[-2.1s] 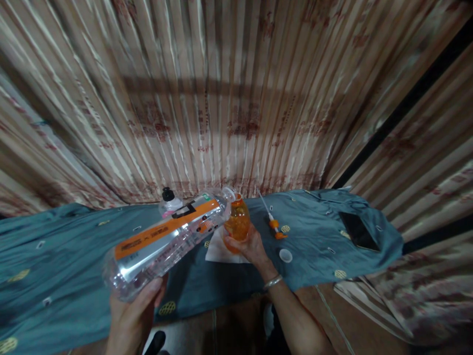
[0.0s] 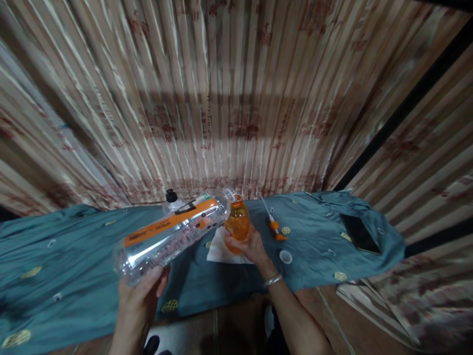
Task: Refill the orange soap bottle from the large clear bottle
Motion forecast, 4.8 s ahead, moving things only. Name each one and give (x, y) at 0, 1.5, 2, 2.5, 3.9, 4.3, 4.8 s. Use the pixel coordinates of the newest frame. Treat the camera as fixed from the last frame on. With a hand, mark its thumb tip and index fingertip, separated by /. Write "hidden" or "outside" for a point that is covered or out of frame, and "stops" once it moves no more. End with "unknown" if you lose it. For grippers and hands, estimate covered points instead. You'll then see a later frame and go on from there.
large clear bottle with orange label: (174, 237) (168, 244) (169, 244) hidden (167, 243) stops
left hand: (169, 259)/(158, 248) (164, 267)/(150, 247) (169, 273)/(151, 243) unknown

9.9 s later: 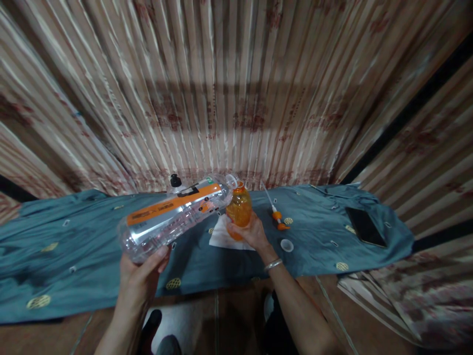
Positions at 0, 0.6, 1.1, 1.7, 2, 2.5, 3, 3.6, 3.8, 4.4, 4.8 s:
left hand: (172, 242)/(162, 235) (173, 242)/(161, 233) (173, 244)/(160, 233) (171, 245)/(160, 232) (170, 243)/(161, 233) (171, 241)/(160, 235) (171, 237)/(160, 228) (171, 238)/(155, 218) (171, 237)/(154, 221) (169, 235)/(155, 224) (166, 236)/(155, 227)

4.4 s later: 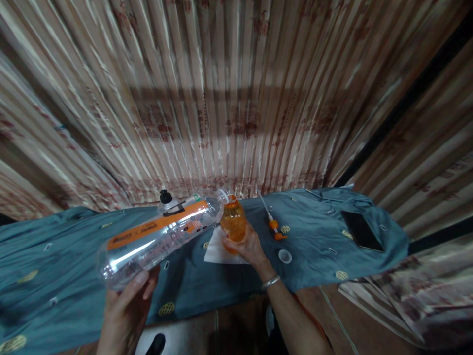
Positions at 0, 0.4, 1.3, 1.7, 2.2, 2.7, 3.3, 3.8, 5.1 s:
left hand: (156, 264)/(141, 250) (153, 266)/(142, 253) (157, 267)/(140, 258) (157, 268)/(139, 263) (159, 269)/(143, 261) (160, 267)/(146, 254) (157, 266)/(146, 255) (159, 269)/(146, 250) (162, 269)/(151, 254)

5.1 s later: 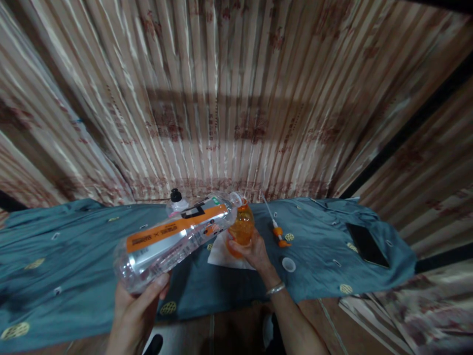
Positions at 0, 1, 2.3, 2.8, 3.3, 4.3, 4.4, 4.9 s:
large clear bottle with orange label: (176, 242) (176, 243) (176, 242) (176, 241) (176, 240) (178, 240) (179, 241) (185, 238)
left hand: (176, 265)/(163, 250) (175, 266)/(163, 256) (175, 266)/(164, 257) (174, 265)/(164, 251) (175, 265)/(163, 249) (174, 266)/(164, 259) (175, 268)/(164, 260) (177, 271)/(153, 244)

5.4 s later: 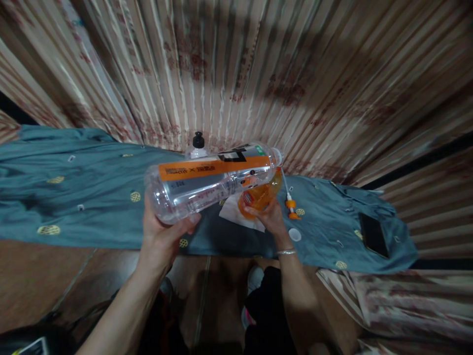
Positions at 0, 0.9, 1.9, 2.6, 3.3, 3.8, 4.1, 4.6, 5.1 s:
large clear bottle with orange label: (210, 181) (206, 180) (204, 177) (202, 178) stops
left hand: (204, 212)/(173, 191) (205, 210)/(185, 188) (203, 204)/(186, 188) (206, 208)/(186, 197) stops

